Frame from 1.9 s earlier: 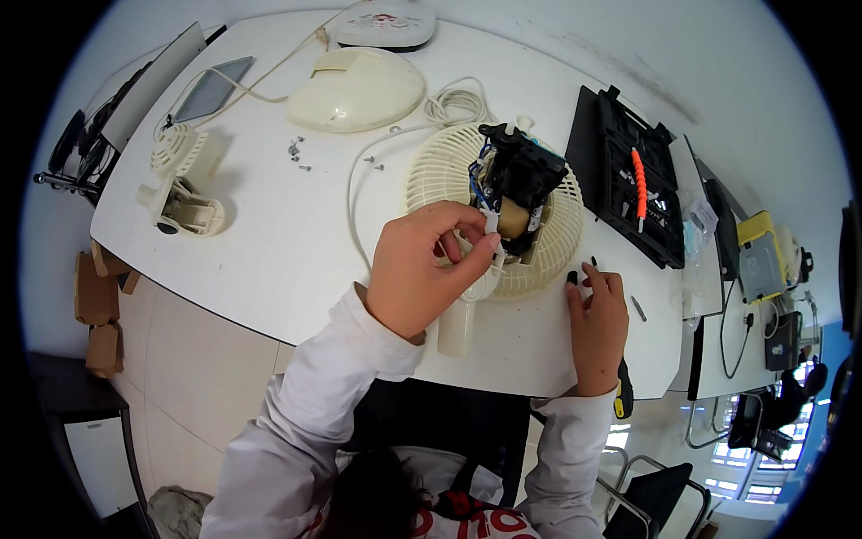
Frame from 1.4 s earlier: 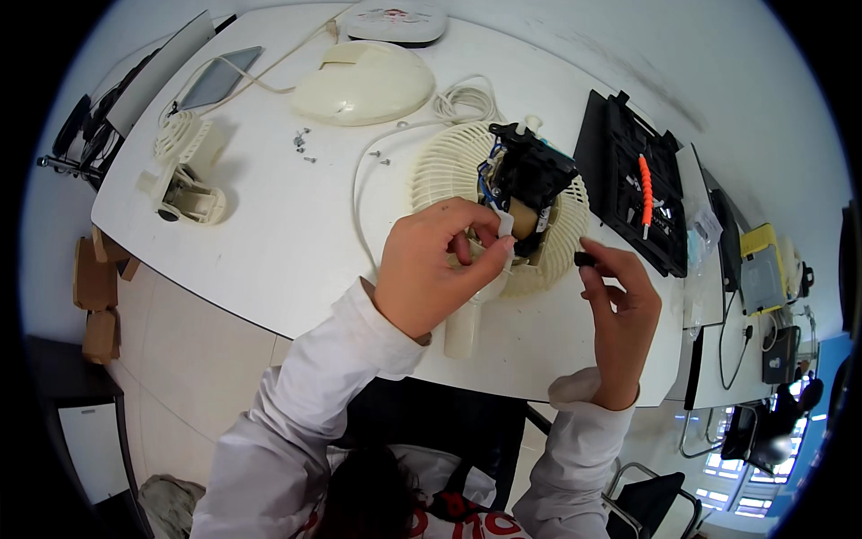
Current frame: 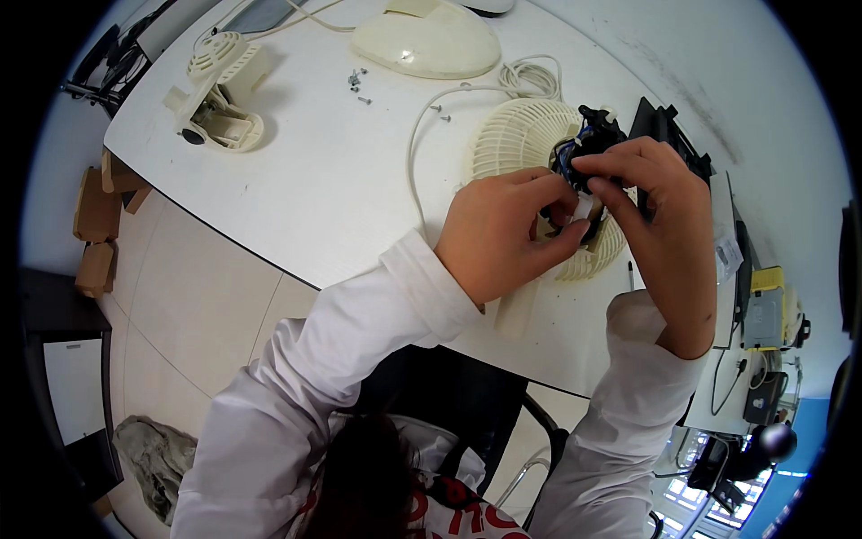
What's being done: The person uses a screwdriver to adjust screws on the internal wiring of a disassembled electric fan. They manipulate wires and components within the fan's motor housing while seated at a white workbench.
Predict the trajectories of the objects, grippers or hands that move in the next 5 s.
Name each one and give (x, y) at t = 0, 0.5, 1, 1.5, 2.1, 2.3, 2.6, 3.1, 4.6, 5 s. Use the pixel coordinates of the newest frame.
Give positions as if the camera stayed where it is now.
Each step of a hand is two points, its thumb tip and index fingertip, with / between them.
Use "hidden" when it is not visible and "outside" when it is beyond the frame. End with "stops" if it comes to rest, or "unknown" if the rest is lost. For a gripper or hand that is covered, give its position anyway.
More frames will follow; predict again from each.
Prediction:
small black plastic crank piece: (579, 181) (579, 184) (577, 184) (579, 190) (580, 199) (581, 202) (581, 206) (586, 197) (570, 182) (568, 190)
white plastic link arm: (583, 209) (583, 219) (585, 220) (585, 220) (581, 203) (593, 205) (605, 217) (605, 223) (578, 203) (573, 203)
left hand: (573, 231)/(564, 211) (569, 224)/(566, 202) (568, 205)/(584, 164) (559, 202)/(572, 177) (539, 181)/(541, 166) (541, 195)/(543, 180) (565, 210)/(576, 192) (569, 208)/(580, 186) (566, 185)/(558, 171) (562, 185)/(561, 174)
right hand: (602, 185)/(594, 166) (609, 189)/(593, 167) (603, 192)/(621, 146) (587, 229)/(613, 200) (570, 211)/(579, 206) (584, 211)/(588, 208) (595, 223)/(598, 215) (595, 231)/(596, 226) (566, 214)/(576, 215) (561, 214)/(574, 218)

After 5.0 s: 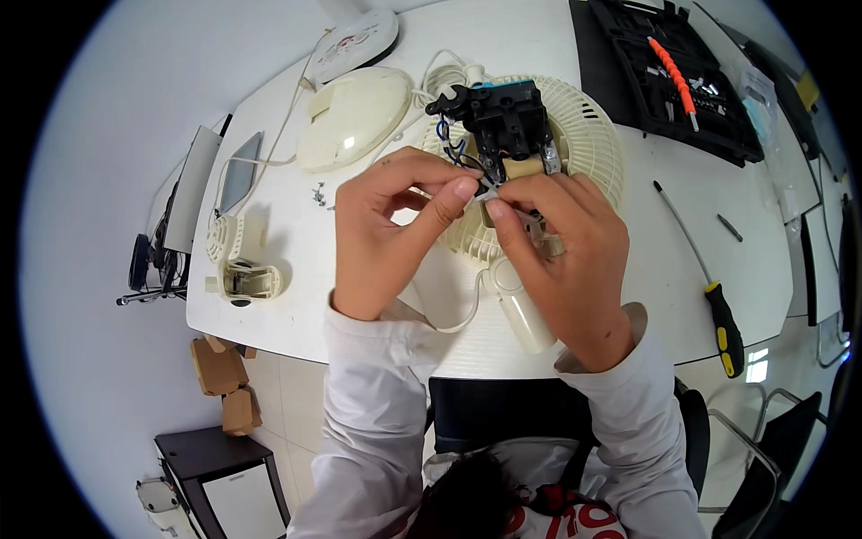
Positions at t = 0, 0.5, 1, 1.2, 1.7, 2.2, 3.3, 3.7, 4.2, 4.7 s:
small black plastic crank piece: (482, 185) (478, 192) (476, 196) (491, 192) hidden hidden (503, 191) (491, 198) (496, 201) (503, 200)
white plastic link arm: (489, 197) (482, 202) (486, 205) (507, 198) hidden hidden (523, 204) stops
small silver screw: (330, 208) (330, 208) (330, 208) (330, 208) (330, 208) (349, 201) (531, 224) (507, 226) (506, 225) (512, 222)
cream fan head with exposed black motor: (519, 158) (520, 159) (512, 161) (524, 159) (517, 146) (511, 134) (507, 160) stops
left hand: (468, 188)/(468, 174) (470, 201)/(471, 181) (489, 219)/(481, 183) (500, 214)/(496, 182) (519, 198)/(500, 181) (514, 217)/(498, 202) (508, 213)/(505, 180) (495, 222)/(495, 183) stops
right hand: (498, 210)/(509, 205) (498, 207)/(500, 194) (506, 207)/(503, 194) (528, 205)/(519, 185) (329, 244)/(306, 224) (348, 182)/(351, 182) (534, 235)/(541, 217) (512, 239)/(522, 226) (516, 233)/(524, 224) (516, 230)/(528, 224)

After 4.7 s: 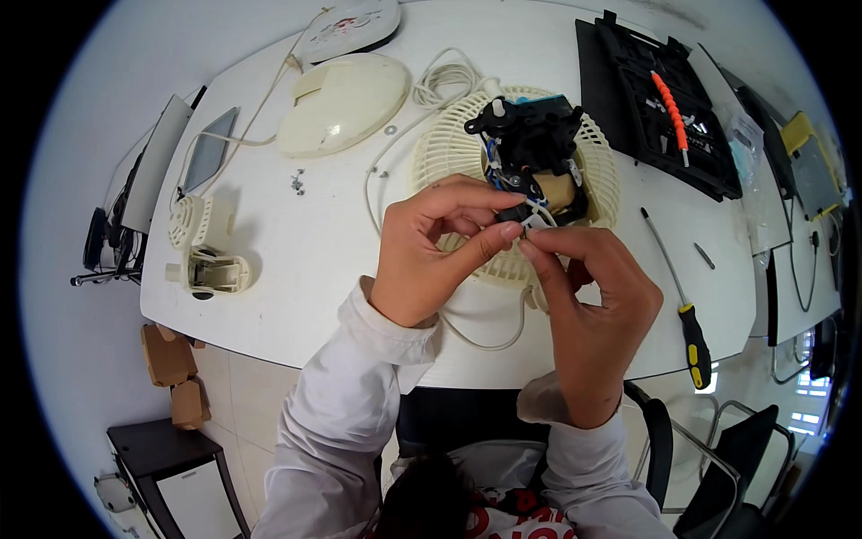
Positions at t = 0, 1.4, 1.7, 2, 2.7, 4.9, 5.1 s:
small black plastic crank piece: (513, 213) (526, 219) (527, 219) (530, 220) (530, 219) hidden (525, 213)
white plastic link arm: (535, 222) (549, 223) (549, 223) (552, 224) (565, 228) hidden (559, 221)
small silver screw: (523, 236) (540, 237) (543, 237) (543, 236) (548, 238) hidden (545, 232)
black and yellow screwdriver: (684, 305) (684, 305) (684, 305) (684, 305) (684, 305) (611, 335) (612, 336)
left hand: (508, 234)/(512, 197) (517, 241)/(524, 203) stops
right hand: (528, 245)/(542, 240) (533, 246)/(552, 236) (534, 246)/(550, 240) (536, 247)/(549, 239) (555, 252)/(578, 245) (616, 390)/(640, 354) (616, 390)/(640, 354)

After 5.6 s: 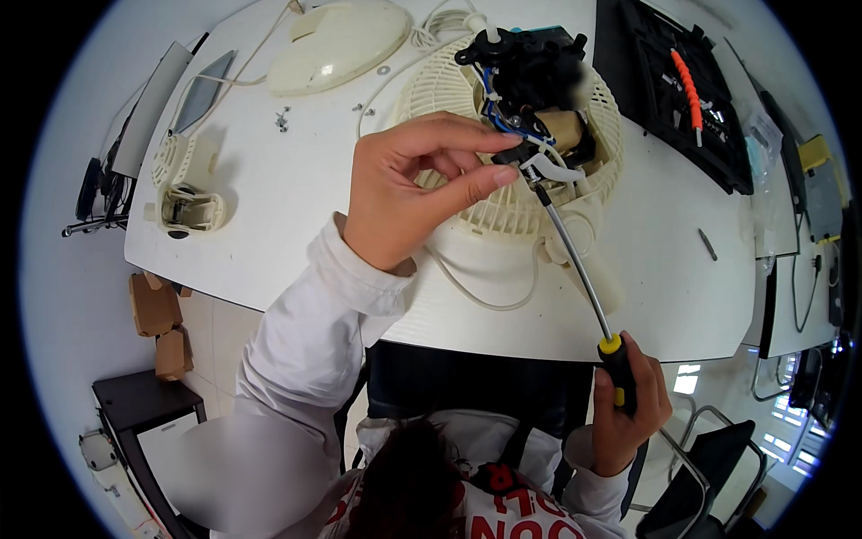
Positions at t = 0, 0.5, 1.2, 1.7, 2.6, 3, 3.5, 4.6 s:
black and yellow screwdriver: (595, 309) (595, 310) (584, 310) (589, 307) (600, 309) (594, 311) (598, 307) (615, 300)
right hand: (593, 371)/(624, 337) (589, 371)/(629, 347) (576, 381)/(618, 352) (583, 392)/(614, 356) (598, 387)/(626, 360) (590, 386)/(621, 355) (594, 383)/(628, 352) (618, 375)/(648, 342)

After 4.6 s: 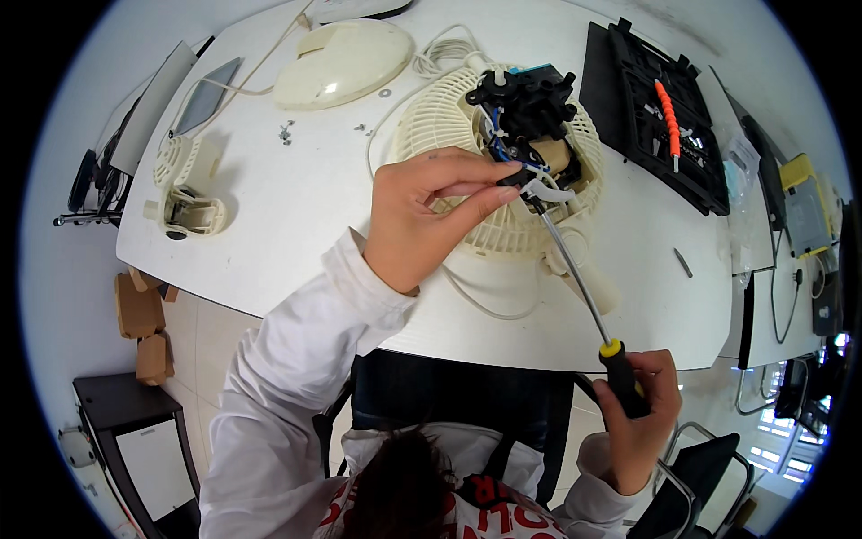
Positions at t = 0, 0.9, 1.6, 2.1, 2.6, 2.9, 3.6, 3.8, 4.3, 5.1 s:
left hand: (502, 203)/(511, 164) (495, 205)/(509, 174) (493, 181)/(506, 170) (498, 202)/(517, 173) (502, 201)/(518, 172) (506, 201)/(515, 172) (514, 212)/(518, 172) (516, 209)/(515, 175) (510, 207)/(506, 180) (512, 213)/(510, 184)
right hand: (597, 384)/(625, 352) (607, 385)/(602, 365) (589, 389)/(614, 360) (583, 393)/(610, 362) (581, 391)/(608, 360) (581, 393)/(610, 360) (587, 392)/(612, 361) (591, 391)/(617, 361) stops

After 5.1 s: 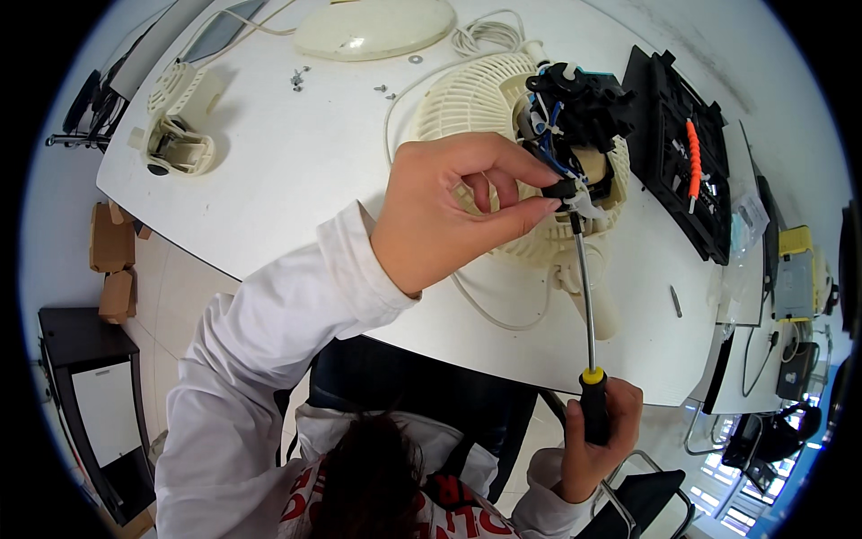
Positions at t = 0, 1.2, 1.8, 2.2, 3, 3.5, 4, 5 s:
small black plastic crank piece: (559, 190) (557, 191) (564, 193) (569, 198) (570, 192) (574, 194) stops
white plastic link arm: (583, 206) (588, 207) (593, 207) (598, 206) (596, 206) (599, 208) (596, 209) (604, 205)
cream fan head with exposed black motor: (536, 146) (537, 147) (542, 148) (548, 149) (548, 144) stops
left hand: (535, 216)/(543, 186) (534, 215)/(536, 190) (536, 213)/(549, 186) (553, 190)/(558, 179) (554, 218)/(568, 178) (563, 212)/(569, 186) (552, 211)/(567, 186) (567, 211)/(562, 167)
right hand: (565, 406)/(601, 383) (585, 402)/(611, 379) (563, 421)/(593, 385) (577, 409)/(601, 389) (568, 409)/(599, 385) (579, 401)/(609, 376) (594, 404)/(592, 378) (593, 406)/(581, 375)

